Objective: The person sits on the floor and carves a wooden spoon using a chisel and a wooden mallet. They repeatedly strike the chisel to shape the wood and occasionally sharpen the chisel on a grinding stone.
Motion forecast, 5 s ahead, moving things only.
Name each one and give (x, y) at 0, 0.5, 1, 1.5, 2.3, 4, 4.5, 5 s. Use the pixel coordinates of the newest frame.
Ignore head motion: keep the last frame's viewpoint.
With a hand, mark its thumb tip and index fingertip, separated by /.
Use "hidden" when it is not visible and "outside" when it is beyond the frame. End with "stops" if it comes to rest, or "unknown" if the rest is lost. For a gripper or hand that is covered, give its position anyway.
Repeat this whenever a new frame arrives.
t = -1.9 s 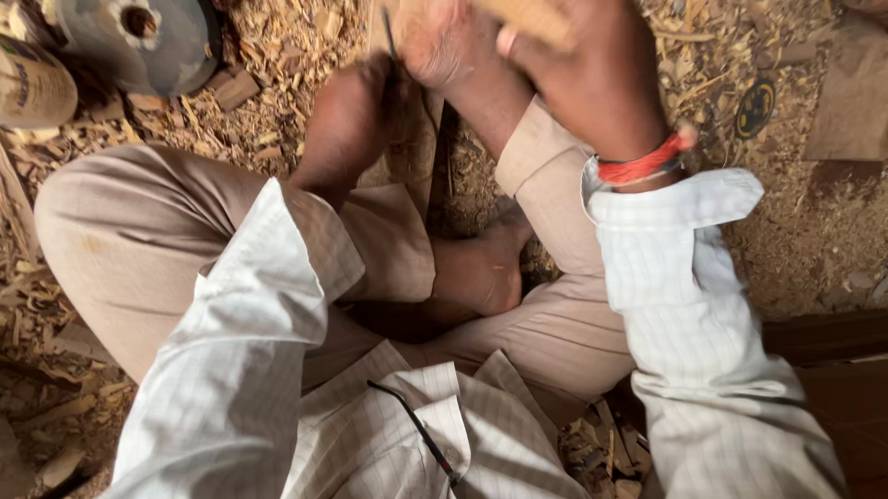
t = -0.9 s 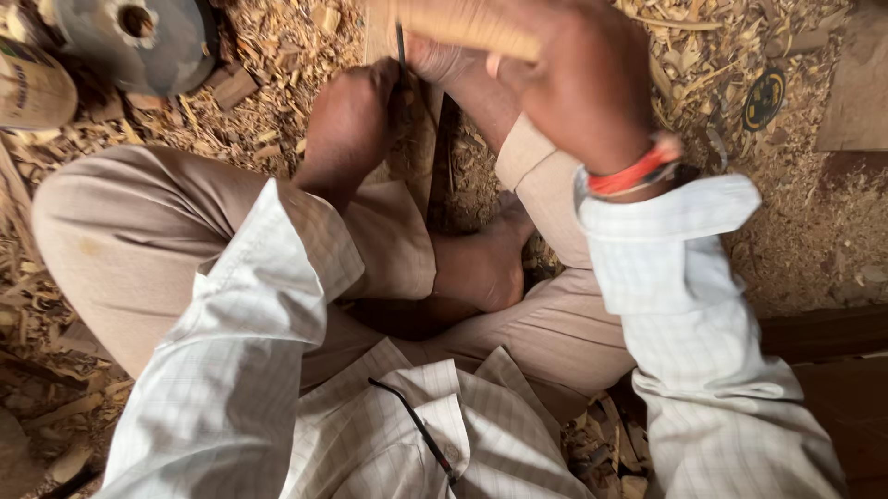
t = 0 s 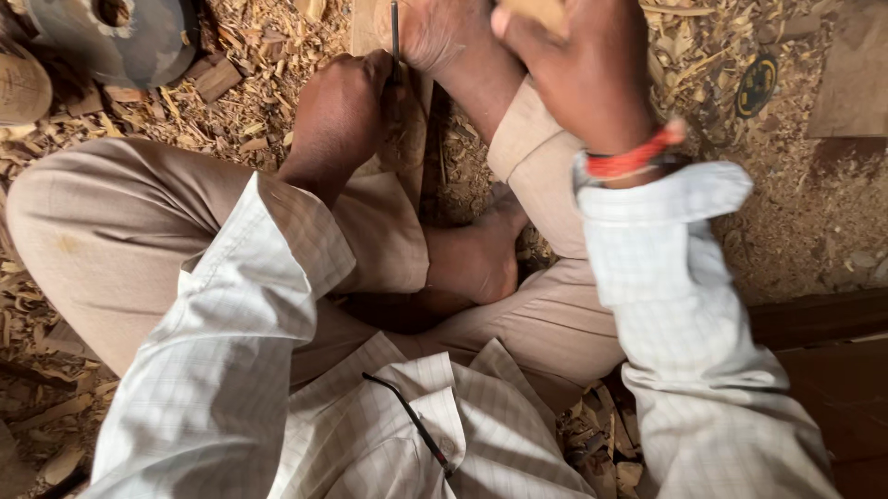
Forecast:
thin metal chisel: (395, 42) (405, 74) (346, 44) (383, 57) (350, 29) (383, 58) (374, 64) (369, 49)
flat wooden mallet: (534, 14) (434, 28) (541, 39) (556, 43) (520, 23) hidden (464, 24) (544, 51)
left hand: (399, 89)/(386, 82) (399, 93)/(389, 79) (357, 64)/(344, 58) (384, 92)/(373, 78) (357, 59)/(346, 56) (384, 90)/(373, 83) (383, 100)/(368, 92) (376, 80)/(363, 65)
right hand: (498, 30)/outside (502, 90)/(491, 17) (519, 102)/(538, 29) (533, 53)/(536, 2) (478, 63)/(494, 5) unknown

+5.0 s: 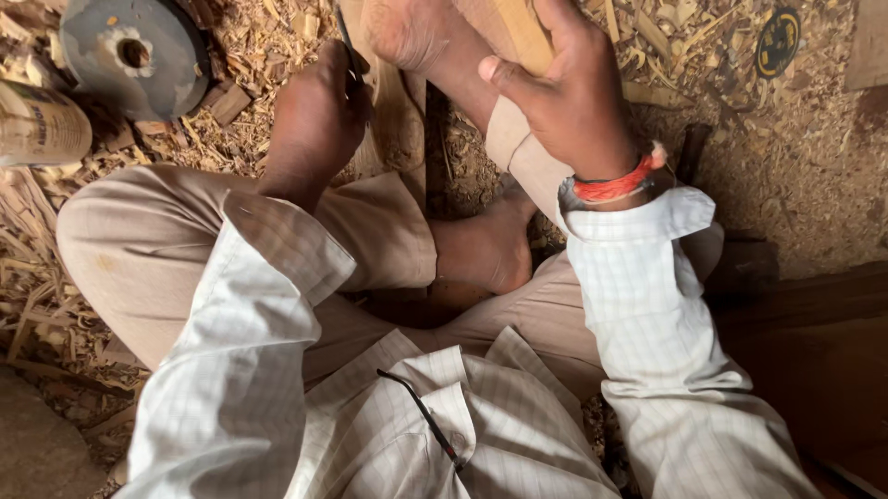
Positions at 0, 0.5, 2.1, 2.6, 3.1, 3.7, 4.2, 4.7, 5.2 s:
thin metal chisel: (348, 49) (358, 77) (345, 61) (347, 49) (365, 50) (348, 52) (365, 48) (363, 57) (372, 74)
flat wooden mallet: (511, 28) (395, 27) hidden (467, 24) (484, 21) (443, 22) (466, 22) (410, 23) (419, 36)
left hand: (358, 78)/(344, 65) (356, 90)/(352, 78) (359, 104)/(349, 93) (362, 78)/(352, 72) (366, 84)/(359, 77) (365, 84)/(351, 79) (363, 79)/(357, 69) (373, 87)/(358, 78) (377, 100)/(359, 88)
right hand: (488, 67)/outside (450, 77)/outside unknown

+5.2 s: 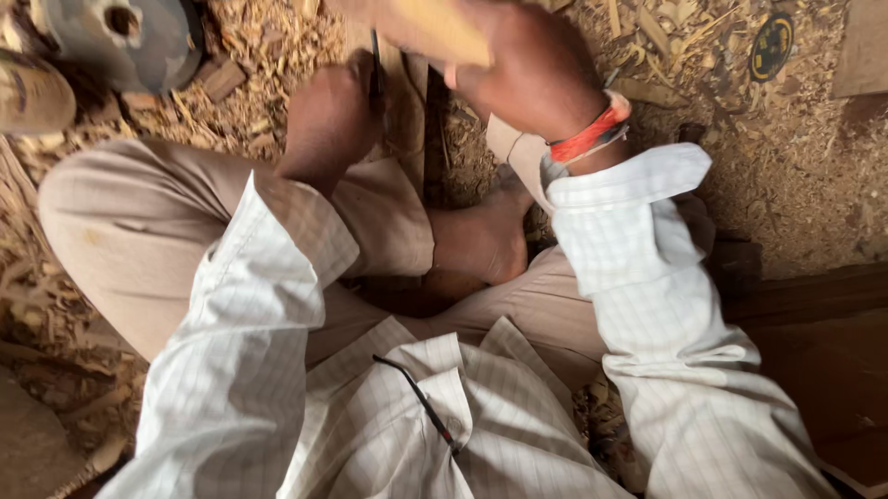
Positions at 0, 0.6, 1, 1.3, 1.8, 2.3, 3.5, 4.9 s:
thin metal chisel: (376, 64) (369, 34) (368, 38) (368, 35) (369, 58) (376, 68) (317, 14) outside
flat wooden mallet: (427, 25) (516, 4) (493, 14) (481, 9) (404, 17) (394, 24) (719, 87) hidden
left hand: (380, 91)/(362, 77) (377, 70)/(367, 60) (379, 68)/(367, 62) (372, 67)/(366, 62) (377, 76)/(365, 66) (379, 93)/(360, 75) (329, 42)/(327, 58) outside
right hand: (452, 62)/(462, 4) (457, 2)/outside (448, 2)/outside (434, 21)/outside (436, 56)/outside (426, 65)/outside (665, 101)/(666, 100) outside

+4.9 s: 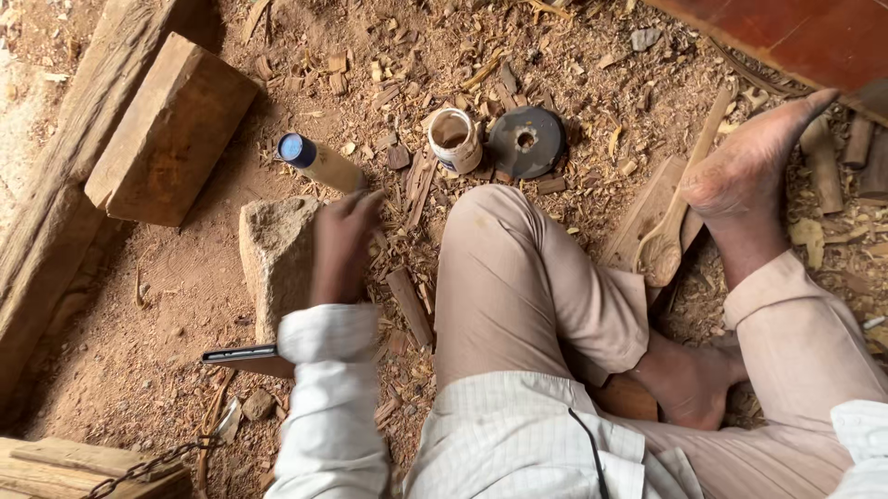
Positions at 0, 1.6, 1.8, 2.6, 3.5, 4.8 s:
thin metal chisel: (372, 198) hidden hidden hidden (660, 194) (655, 182)
right hand: (763, 151)/(762, 145) (641, 308)/(639, 292) (742, 328)/(742, 313) outside (653, 311)/(664, 301) (647, 303)/(663, 286)

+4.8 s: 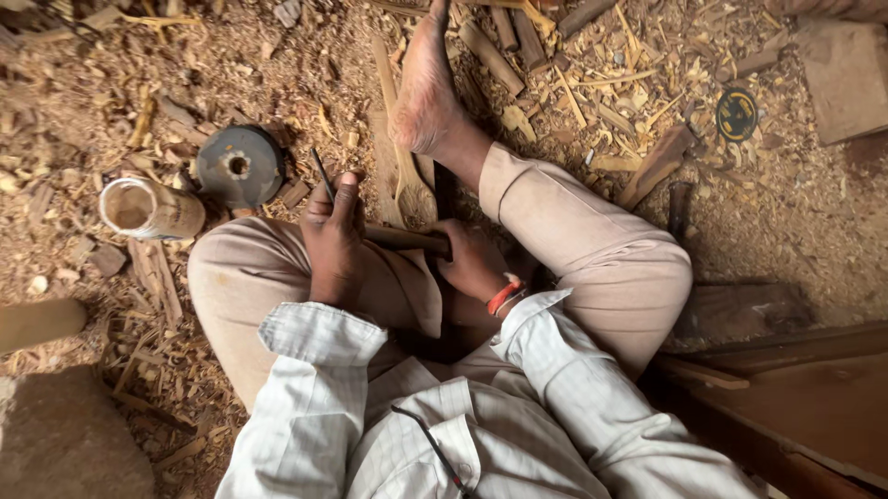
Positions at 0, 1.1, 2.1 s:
thin metal chisel: (323, 177) (348, 199) (358, 198)
narrow brown sharpening stick: (407, 240) (473, 225) (432, 243)
left hand: (346, 178)/(359, 178) (379, 207)/(392, 203) (377, 200)/(392, 198)
right hand: (437, 259)/(437, 236) (468, 228)/(474, 218) (456, 239)/(464, 241)

